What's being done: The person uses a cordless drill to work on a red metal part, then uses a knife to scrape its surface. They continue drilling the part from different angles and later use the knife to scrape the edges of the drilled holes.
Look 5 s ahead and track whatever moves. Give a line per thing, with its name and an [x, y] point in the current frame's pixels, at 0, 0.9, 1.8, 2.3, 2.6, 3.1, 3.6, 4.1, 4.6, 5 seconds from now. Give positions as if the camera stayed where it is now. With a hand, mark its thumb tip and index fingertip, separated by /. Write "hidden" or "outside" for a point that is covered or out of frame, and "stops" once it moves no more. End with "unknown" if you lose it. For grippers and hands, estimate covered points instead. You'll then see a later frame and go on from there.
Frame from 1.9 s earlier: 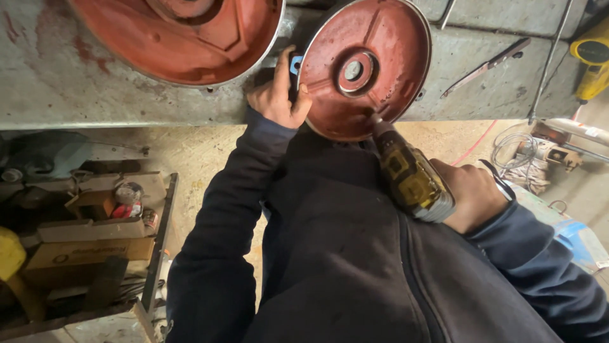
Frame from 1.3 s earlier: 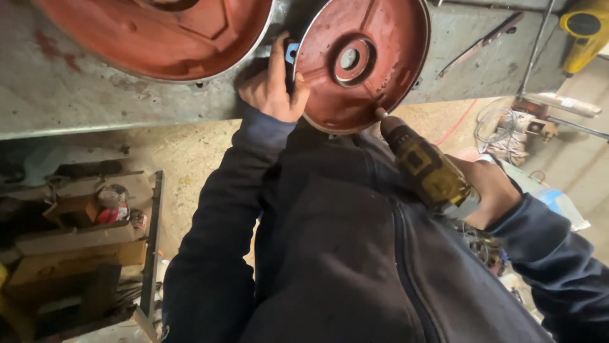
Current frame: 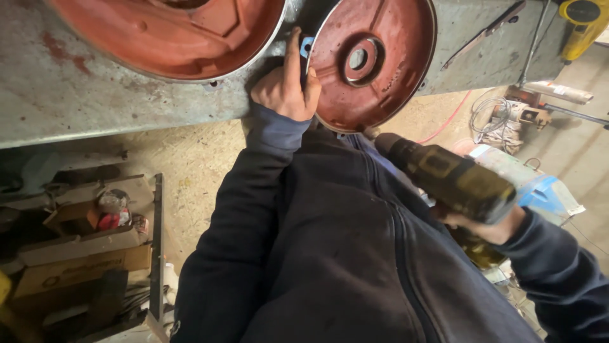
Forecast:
yellow and black cordless drill: [453, 178] [402, 175] [391, 173] [392, 178] [386, 167] [382, 161] [398, 174] [436, 144] [430, 134] [463, 115]
red round metal motor end cover: [370, 59] [368, 56] [373, 57] [374, 58] [375, 58] [377, 57] [379, 66] stops
left hand: [308, 68]/[294, 27] [309, 65]/[295, 25] [311, 62]/[301, 25] [305, 61]/[302, 27] [307, 62]/[302, 28] [306, 62]/[302, 28] [315, 66]/[310, 31] [324, 70]/[314, 32] stops
right hand: [446, 217]/[439, 178] [411, 205]/[399, 186] [401, 196]/[389, 169] [402, 206]/[387, 176] [397, 193]/[383, 167] [393, 193]/[382, 161] [409, 202]/[392, 155] [426, 180]/[424, 157] [428, 164]/[424, 140] [445, 158]/[437, 138]

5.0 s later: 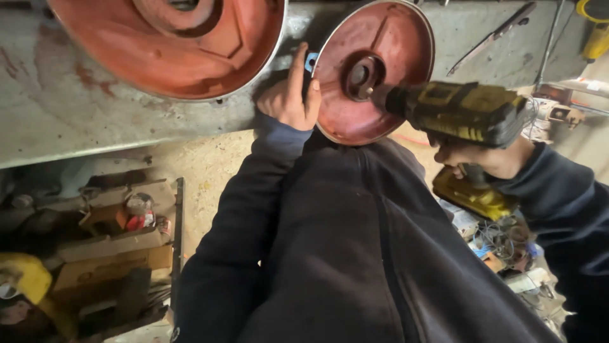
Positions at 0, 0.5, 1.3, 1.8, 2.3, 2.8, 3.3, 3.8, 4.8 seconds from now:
yellow and black cordless drill: [459, 114] [419, 146] [422, 141] [435, 120] [423, 143] [477, 107] [469, 113] [451, 135] [464, 167]
red round metal motor end cover: [371, 73] [366, 70] [373, 70] [372, 65] [373, 68] [378, 68] [378, 73] [378, 78] [340, 73]
left hand: [313, 77]/[302, 43] [314, 75]/[299, 41] [322, 78]/[307, 41] [320, 76]/[305, 38] [324, 78]/[309, 43] [328, 73]/[314, 38] [325, 81]/[313, 43] [321, 81]/[312, 48] [284, 76]/[266, 49]
right hand: [442, 157]/[433, 138] [430, 180]/[444, 149] [433, 165]/[434, 116] [449, 178]/[454, 120] [429, 168]/[449, 127] [456, 152]/[455, 138] [444, 159]/[433, 134] [451, 182]/[452, 139] [453, 193]/[456, 167]

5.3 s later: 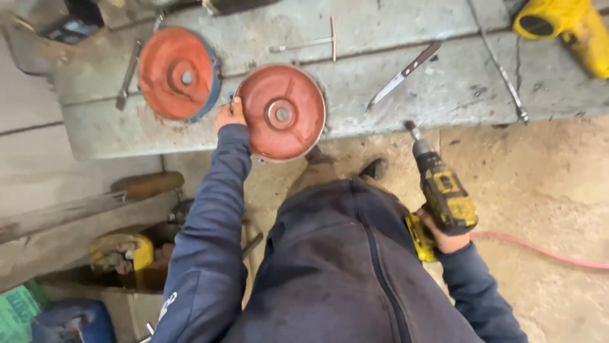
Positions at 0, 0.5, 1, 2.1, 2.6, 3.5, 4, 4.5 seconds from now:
yellow and black cordless drill: [443, 195] [452, 193] [424, 174] [363, 164] [369, 154] [311, 152] [309, 150] [309, 140]
red round metal motor end cover: [280, 112] [309, 95] [283, 103] [249, 67] [245, 91] [253, 62] [253, 56] [252, 56]
left hand: [239, 96]/[236, 102] [290, 112]/[295, 93] [300, 137]/[288, 100] [248, 84]/[259, 64] [201, 107]/[201, 98] [234, 60]/[221, 40] [236, 56]/[225, 33] [234, 63]/[223, 35]
right hand: [424, 214]/[426, 200] [434, 217]/[439, 200] [407, 198]/[410, 188] [346, 173]/[351, 162] [360, 170]/[357, 156] [306, 162]/[314, 147] [303, 158]/[313, 146] [300, 149]/[307, 133]

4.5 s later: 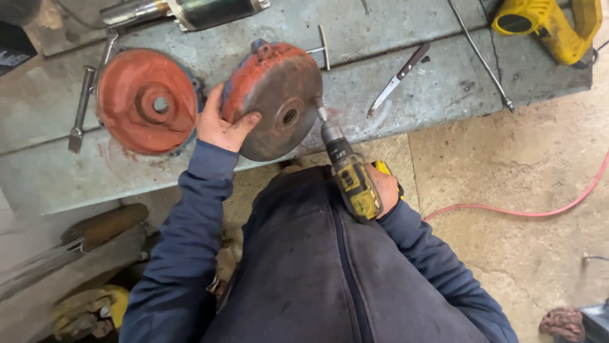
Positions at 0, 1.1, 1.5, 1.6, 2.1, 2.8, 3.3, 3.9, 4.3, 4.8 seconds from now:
yellow and black cordless drill: [352, 181] [348, 178] [350, 172] [344, 181] [350, 175] [353, 175] [371, 184] [373, 194] stops
red round metal motor end cover: [273, 101] [281, 112] [280, 112] [282, 112] [282, 114] [282, 115] [297, 123] [291, 120] stops
left hand: [257, 114]/[231, 82] [270, 131]/[240, 95] [266, 125]/[239, 91] [267, 126]/[236, 92] [270, 130]/[239, 96] [271, 131]/[244, 96] [286, 149]/[268, 104] [278, 149]/[261, 103] stops
right hand: [345, 192]/[348, 173] [342, 179]/[343, 162] [342, 182]/[343, 163] [343, 183]/[341, 167] [345, 179]/[346, 162] [349, 179]/[347, 165] [371, 179]/[366, 168] [371, 191]/[367, 178] [366, 196]/[366, 180] [367, 198]/[365, 185]

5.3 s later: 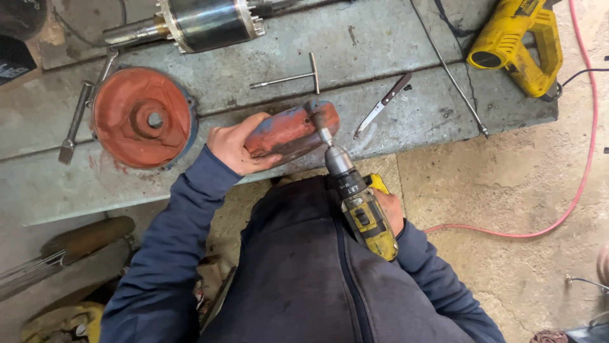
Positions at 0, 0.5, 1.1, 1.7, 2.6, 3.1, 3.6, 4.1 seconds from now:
yellow and black cordless drill: [363, 212] [370, 213] [388, 210] [400, 223] [389, 215] [378, 220] [416, 250] [397, 257]
red round metal motor end cover: [290, 133] [288, 134] [287, 140] [301, 140] [322, 124] [332, 136] [337, 146] [336, 144]
left hand: [279, 159]/[266, 116] [276, 160]/[266, 118] [271, 164]/[261, 124] [291, 158]/[284, 119] [309, 144]/[291, 100] [316, 160]/[291, 98] [324, 170]/[306, 141] [324, 169]/[307, 143]
right hand: [357, 213]/[355, 199] [363, 218]/[362, 199] [382, 222]/[385, 202] [389, 228]/[390, 219] [385, 213]/[382, 206] [374, 216]/[369, 209] [396, 245]/[394, 239] [389, 255]/[387, 250]

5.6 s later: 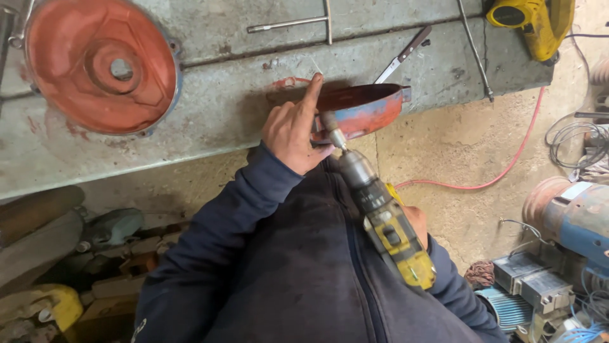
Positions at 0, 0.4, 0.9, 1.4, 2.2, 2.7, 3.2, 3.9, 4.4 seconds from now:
yellow and black cordless drill: [389, 227] [393, 227] [392, 228] [390, 229] [387, 223] [380, 214] [387, 216] [385, 210] [377, 212]
red round metal motor end cover: [356, 112] [360, 111] [362, 110] [362, 111] [346, 107] [345, 104] [337, 110] [332, 112] [329, 113]
left hand: [333, 146]/[316, 77] [334, 142]/[316, 71] [335, 146]/[319, 73] [338, 143]/[323, 73] [320, 132]/[316, 95] [320, 132]/[319, 93] [314, 136]/[306, 97] [312, 139]/[303, 103] [306, 140]/[300, 103]
right hand: [383, 223]/[381, 220] [386, 219]/[381, 218] [380, 224]/[376, 219] [380, 223]/[378, 217] [397, 203]/[383, 203] [380, 219]/[384, 201] [386, 225]/[390, 202] [387, 217]/[389, 195] [382, 214]/[382, 198]

